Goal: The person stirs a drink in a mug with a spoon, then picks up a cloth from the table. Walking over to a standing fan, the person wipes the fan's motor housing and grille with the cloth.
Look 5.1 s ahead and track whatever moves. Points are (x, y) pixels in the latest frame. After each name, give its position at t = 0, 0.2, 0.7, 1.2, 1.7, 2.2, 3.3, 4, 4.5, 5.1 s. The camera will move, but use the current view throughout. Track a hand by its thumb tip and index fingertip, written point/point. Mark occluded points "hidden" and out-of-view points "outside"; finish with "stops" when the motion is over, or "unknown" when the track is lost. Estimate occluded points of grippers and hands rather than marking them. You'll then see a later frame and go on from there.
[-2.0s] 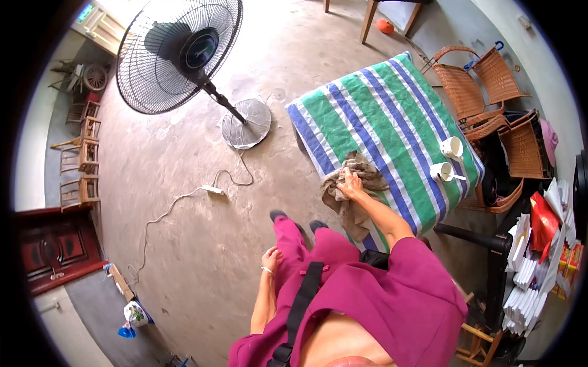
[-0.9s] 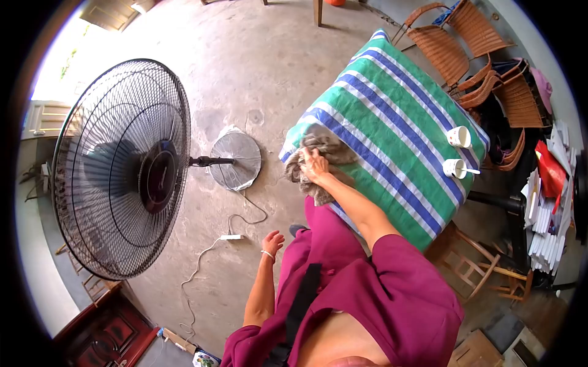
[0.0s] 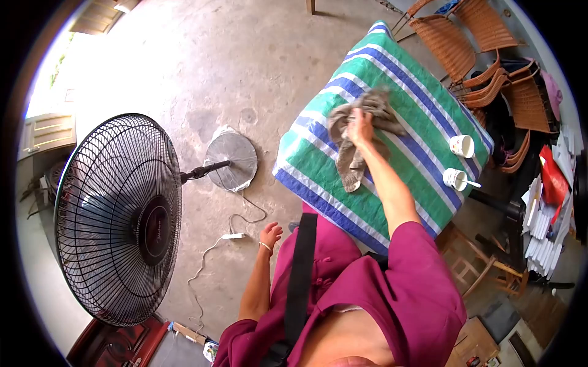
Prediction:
grey-brown cleaning cloth: (360, 131) (324, 143) (351, 194) (334, 221) (257, 242) (237, 262) (165, 227) (144, 208) (90, 238) (92, 269)
left hand: (277, 226)/(277, 223) (280, 223)/(280, 219) (272, 252)/(272, 245) (266, 293)/(265, 289) (251, 281)/(251, 277) (242, 291)/(242, 287) (184, 274)/(185, 271) (127, 209)/(131, 205) (89, 238)/(90, 218) (83, 233)/(78, 199)
right hand: (351, 122)/(354, 110) (320, 150)/(311, 145) (357, 210)/(354, 197) (335, 221)/(336, 210) (262, 243)/(254, 234) (239, 259)/(232, 254) (170, 230)/(165, 221) (148, 215)/(149, 209) (91, 247)/(90, 241) (95, 270)/(92, 280)

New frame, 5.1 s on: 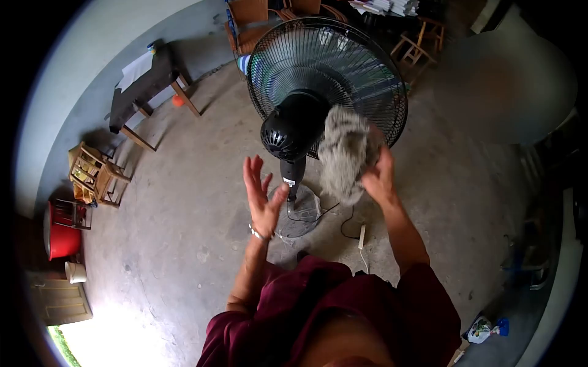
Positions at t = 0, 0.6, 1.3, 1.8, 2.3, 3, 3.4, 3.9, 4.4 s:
grey-brown cleaning cloth: (347, 151) (289, 112) (330, 98) (327, 101) (332, 108) (333, 122) (334, 129) (324, 142) (324, 161)
left hand: (289, 186)/(247, 157) (304, 160)/(296, 143) (306, 157)/(297, 139) (304, 154)/(297, 138) (304, 157)/(297, 141) (306, 161)/(296, 142) (304, 162)/(294, 143) stops
right hand: (351, 160)/(358, 125) (309, 112)/(311, 90) (350, 103)/(341, 82) (345, 106)/(336, 78) (341, 132)/(345, 109) (346, 137)/(358, 111) (340, 147)/(356, 125) (331, 159)/(341, 136) (332, 165)/(344, 143)

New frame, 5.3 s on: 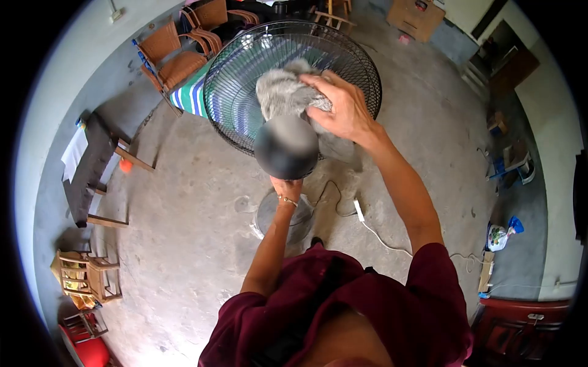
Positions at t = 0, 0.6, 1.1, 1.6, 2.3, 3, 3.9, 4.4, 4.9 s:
grey-brown cleaning cloth: (289, 96) (291, 99) (287, 97) (274, 94) (252, 105) (255, 108) (327, 124) (319, 112) (320, 81)
right hand: (308, 114)/(298, 85) (312, 104)/(307, 83) (309, 100)/(305, 80) (298, 96)/(292, 70) (269, 102)/(261, 82) (277, 109)/(274, 95) (357, 130)/(347, 109) (346, 118)/(345, 91) (337, 75)/(337, 45)

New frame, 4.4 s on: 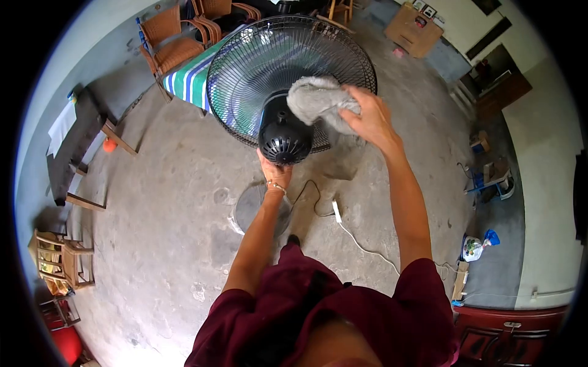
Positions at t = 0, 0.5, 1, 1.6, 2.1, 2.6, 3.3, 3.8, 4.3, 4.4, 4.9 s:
grey-brown cleaning cloth: (319, 102) (326, 73) (325, 58) (302, 89) (287, 71) (277, 60) (260, 92) (268, 91) (305, 93) (327, 85) (318, 98)
left hand: (294, 157)/(284, 146) (292, 156)/(274, 141) (293, 155)/(275, 142) (291, 155)/(282, 143) (287, 157)/(275, 143) (289, 158)/(280, 145) (289, 156)/(282, 142) (293, 153)/(270, 136) (289, 155)/(276, 142) stops
right hand: (343, 110)/(345, 86) (342, 70)/(346, 43) (349, 55)/(350, 32) (327, 100)/(322, 76) (309, 88)/(302, 65) (302, 80)/(292, 55) (284, 93)/(274, 73) (292, 83)/(282, 64) (328, 111)/(327, 90) (348, 89)/(352, 66) (337, 111)/(341, 90)

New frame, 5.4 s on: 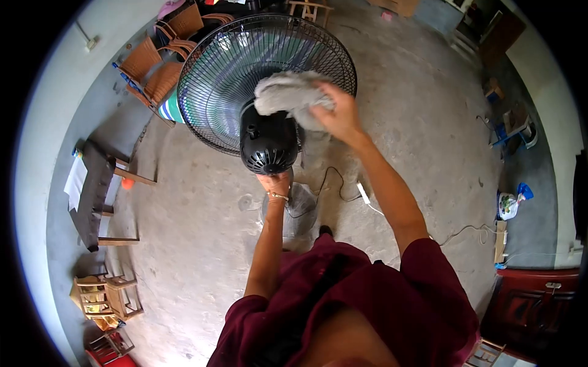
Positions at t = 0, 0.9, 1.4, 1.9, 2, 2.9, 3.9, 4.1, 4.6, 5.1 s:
grey-brown cleaning cloth: (292, 97) (299, 100) (333, 109) (331, 132) (323, 136) (322, 112) (318, 141) (313, 119) (329, 141) (306, 140)
left hand: (288, 161)/(264, 150) (287, 161)/(269, 151) (288, 159)/(270, 150) (289, 158)/(267, 149) (288, 160)/(268, 151) (280, 159)/(269, 154) (281, 161)/(264, 153) (281, 163)/(267, 152) (289, 161)/(268, 150) (276, 166)/(264, 158)
right hand: (313, 106)/(316, 84) (306, 121)/(314, 107) (333, 128)/(333, 125) (331, 139)/(329, 137) (317, 137)/(319, 135) (317, 128)/(321, 117) (319, 142)/(319, 137) (315, 119)/(312, 117) (333, 147)/(339, 144) (303, 141)/(300, 140)

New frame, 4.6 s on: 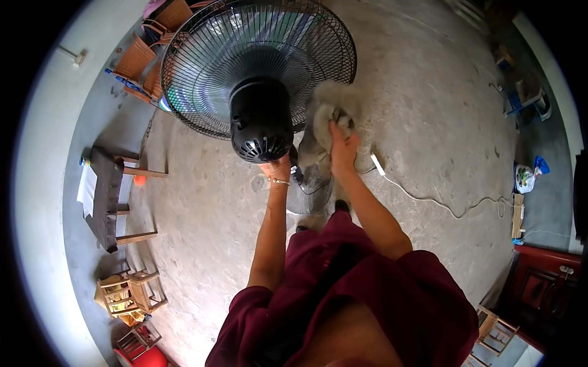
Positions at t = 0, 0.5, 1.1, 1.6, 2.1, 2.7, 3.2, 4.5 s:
grey-brown cleaning cloth: (331, 117) (305, 118) (303, 119) (314, 146) (296, 133) (302, 127) (313, 149) (267, 186)
left hand: (290, 142)/(266, 132) (279, 147)/(265, 140) (279, 145)/(268, 139) (286, 137)/(269, 133) (288, 137)/(271, 131) (285, 140)/(271, 135) (286, 137)/(267, 135) (267, 191)/(243, 173)
right hand: (335, 122)/(342, 118) (301, 119)/(298, 118) (293, 131)/(296, 126) (310, 150)/(313, 149) (304, 146)/(310, 142) (301, 143)/(305, 128) (321, 151)/(324, 141) (299, 165)/(295, 149)

